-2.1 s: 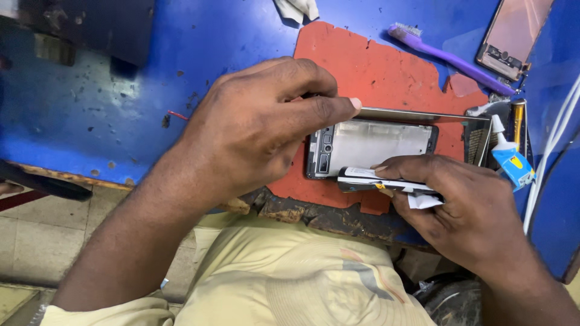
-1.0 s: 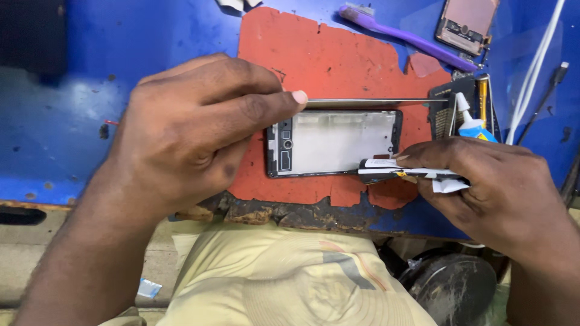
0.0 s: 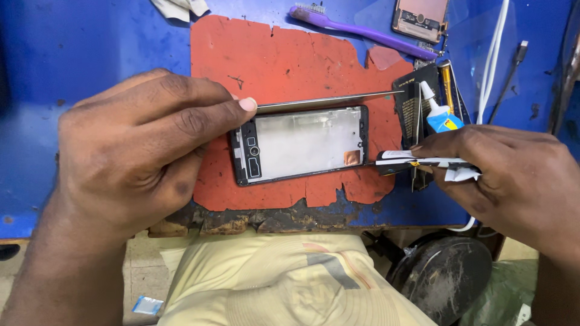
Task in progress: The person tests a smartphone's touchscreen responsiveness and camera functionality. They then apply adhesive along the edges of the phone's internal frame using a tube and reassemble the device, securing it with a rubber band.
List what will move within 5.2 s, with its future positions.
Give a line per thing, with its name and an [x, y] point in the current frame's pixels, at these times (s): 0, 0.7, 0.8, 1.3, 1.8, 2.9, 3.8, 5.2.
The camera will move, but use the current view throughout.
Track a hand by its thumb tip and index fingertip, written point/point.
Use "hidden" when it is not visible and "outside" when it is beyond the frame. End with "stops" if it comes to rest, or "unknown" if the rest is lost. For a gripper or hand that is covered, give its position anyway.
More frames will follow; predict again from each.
black adhesive tube with yellow label: [423, 163] [423, 149] [423, 148] [423, 150] [425, 167] [426, 164] [440, 146] [307, 148]
smartphone display panel: [322, 101] [322, 102] [322, 101] [322, 103] [321, 103] [322, 102] [321, 104] [300, 106]
left hand: [204, 123]/[245, 102] [206, 118]/[246, 99] [205, 119]/[247, 98] [208, 119]/[249, 101] [204, 119]/[245, 97] [205, 119]/[245, 101] [202, 120]/[245, 102] [212, 132]/[231, 109]
right hand: [434, 179]/[429, 148] [431, 163]/[434, 137] [427, 158]/[438, 137] [425, 160]/[437, 138] [424, 179]/[440, 158] [425, 171]/[439, 152] [442, 150]/[454, 133] [314, 154]/[314, 136]

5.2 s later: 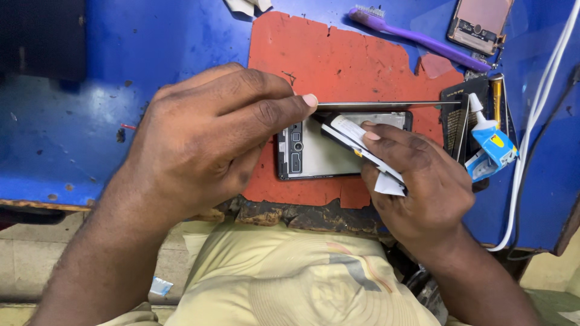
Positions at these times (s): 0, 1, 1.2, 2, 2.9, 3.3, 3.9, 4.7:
black adhesive tube with yellow label: [362, 148] [415, 151] [429, 152] [461, 152] [460, 173] [460, 180] [464, 177] [466, 157]
left hand: [283, 121]/[312, 100] [271, 116]/[311, 98] [275, 113]/[313, 98] [270, 112]/[312, 96] stops
right hand: [366, 154]/[374, 136] [419, 156]/[423, 142] [433, 154]/[436, 142] [462, 158]/[472, 141] [466, 176]/[478, 168] [463, 183]/[477, 177] [465, 179]/[478, 172] [469, 163]/[479, 152]

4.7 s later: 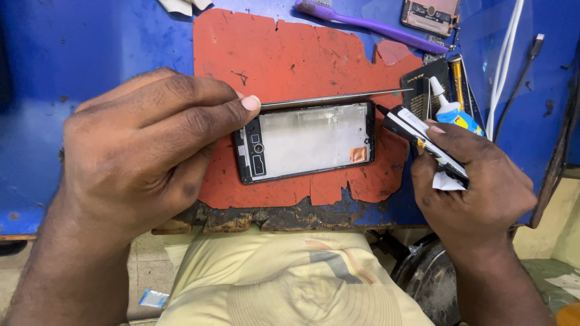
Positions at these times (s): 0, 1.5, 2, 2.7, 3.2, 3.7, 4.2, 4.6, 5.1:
black adhesive tube with yellow label: [422, 140] [421, 166] [439, 150] [475, 157] [517, 92] [517, 92] [517, 92] [517, 92] [505, 103]
right hand: [433, 144]/[440, 133] [428, 166]/[440, 157] [441, 149]/[462, 149] [497, 158]/[493, 162] [395, 166]/[393, 149] [378, 152]/[374, 128] [394, 163]/[393, 148] [495, 119]/[530, 88] [487, 115]/[526, 93]

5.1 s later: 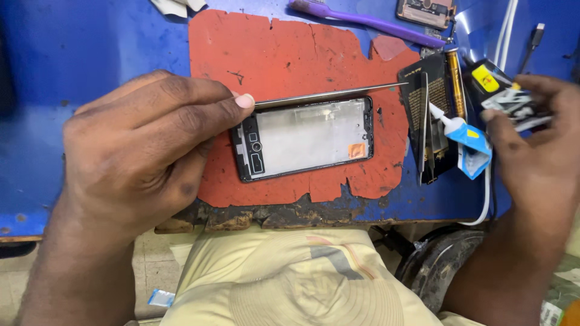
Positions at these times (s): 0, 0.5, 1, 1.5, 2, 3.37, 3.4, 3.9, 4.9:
black adhesive tube with yellow label: [503, 96] [527, 156] [305, 207] [217, 215] [243, 208] [386, 179] [388, 180] [413, 177] [226, 163]
smartphone display panel: [324, 95] [321, 98] [308, 112] [291, 116] [293, 113] [314, 105] [314, 105] [315, 103] [292, 111]
left hand: [207, 113]/[242, 98] [217, 122]/[236, 108] [218, 130]/[232, 121] [207, 133]/[230, 116] [207, 134]/[230, 118] [214, 126]/[227, 120] [214, 126]/[226, 121] [209, 122]/[232, 115] [215, 130]/[219, 107]
right hand: [487, 110]/[526, 87] [566, 150]/[547, 136] [377, 183]/[402, 166] [344, 191]/[309, 171] [355, 187]/[329, 168] [441, 177]/[427, 163] [442, 177]/[429, 163] [458, 167]/[444, 161] [330, 146]/[314, 125]

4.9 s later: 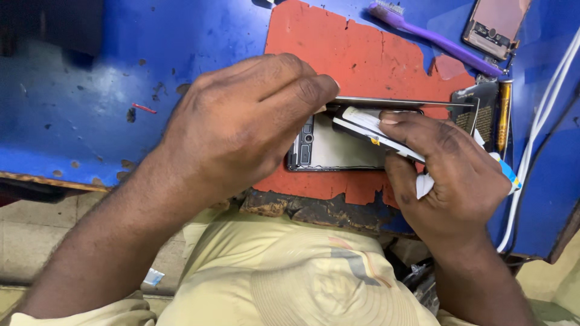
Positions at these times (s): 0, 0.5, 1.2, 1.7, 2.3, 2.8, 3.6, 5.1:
black adhesive tube with yellow label: [379, 132] [389, 140] [429, 148] [454, 149] [462, 150] [555, 140] [385, 110] [371, 107]
smartphone display panel: [394, 102] [393, 103] [397, 100] [402, 99] [399, 102] [381, 122] [357, 138] [353, 142]
left hand: [304, 108]/[326, 85] [306, 109]/[328, 86] [307, 105]/[323, 89] [312, 99]/[324, 88] [319, 104]/[330, 92] [315, 143]/[326, 127] [313, 196]/[309, 193] [313, 199]/[301, 203]
right hand: [395, 146]/[394, 122] [406, 145]/[405, 128] [446, 153]/[450, 143] [478, 161]/[478, 149] [482, 165]/[485, 148] [558, 156]/outside [387, 113]/[382, 86] [364, 100]/[360, 80]

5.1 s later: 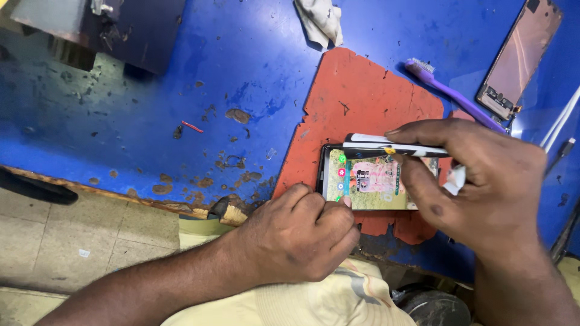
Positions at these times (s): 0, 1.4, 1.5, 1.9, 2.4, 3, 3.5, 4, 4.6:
black adhesive tube with yellow label: [396, 148] [534, 120] stops
smartphone display panel: [382, 180] [379, 179] [379, 180] [372, 176] [381, 171] [398, 171] [451, 194] [456, 209] [448, 207]
black smartphone body frame: [378, 178] [378, 178] [378, 178] [378, 178] [378, 178] [396, 171] [450, 193] [457, 208] [449, 206]
left hand: [339, 227]/[329, 230] [334, 214]/[329, 216] [333, 216]/[329, 215] [338, 206]/[341, 196] [364, 101]/[390, 92] [381, 187]/[412, 138] [431, 202]/[422, 183] [482, 212]/[480, 183] [477, 205]/[476, 182]
right hand: [404, 148]/[405, 131] [458, 176]/[491, 152] [413, 199]/[426, 174] [386, 210]/[386, 183] [383, 210]/[389, 183] [434, 196]/[452, 185] [476, 201]/[481, 177] [464, 206]/[472, 184] [458, 202]/[463, 182]

